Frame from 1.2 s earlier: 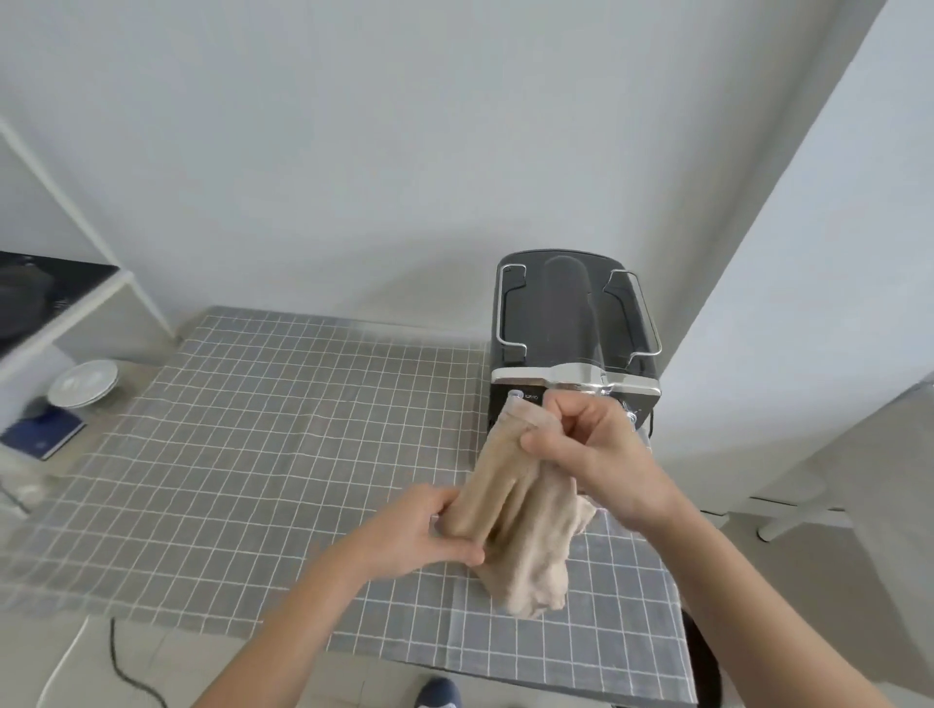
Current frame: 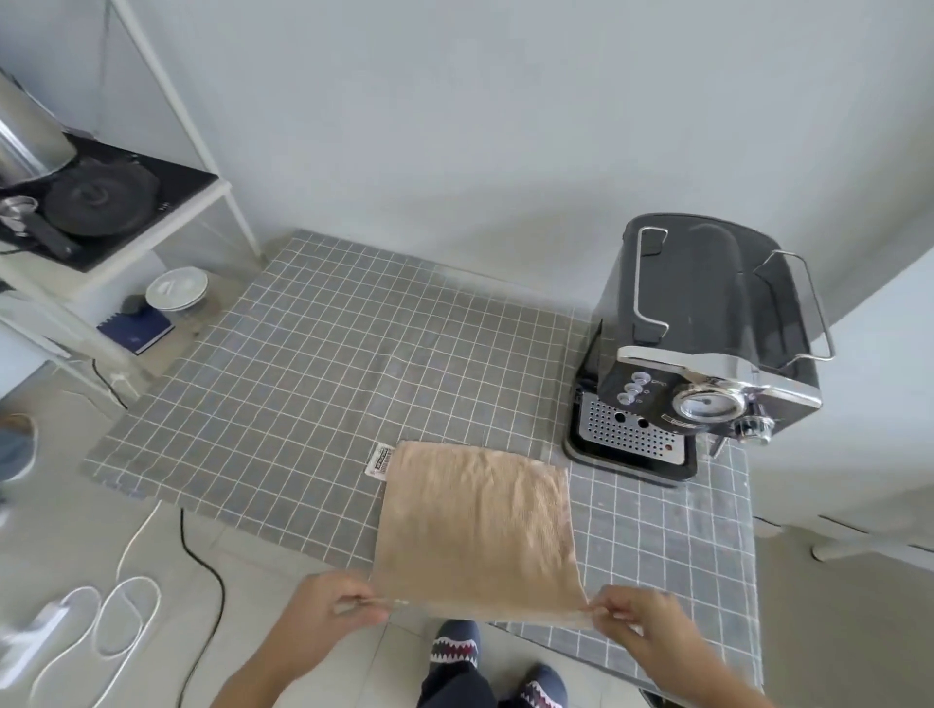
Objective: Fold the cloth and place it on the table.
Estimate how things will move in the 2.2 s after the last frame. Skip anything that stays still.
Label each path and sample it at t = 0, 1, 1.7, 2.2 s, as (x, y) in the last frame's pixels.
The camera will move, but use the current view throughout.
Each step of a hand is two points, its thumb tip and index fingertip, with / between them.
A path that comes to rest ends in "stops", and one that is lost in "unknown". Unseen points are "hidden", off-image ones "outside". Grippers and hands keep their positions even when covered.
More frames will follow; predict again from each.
beige cloth: (477, 528) (445, 496) (433, 509) (594, 567)
left hand: (392, 614)/(383, 616) (400, 483)/(393, 456) (461, 471)/(470, 456) (620, 520)/(621, 518)
right hand: (596, 620)/(588, 630) (499, 479)/(498, 475) (476, 530)/(476, 536) (650, 620)/(651, 624)

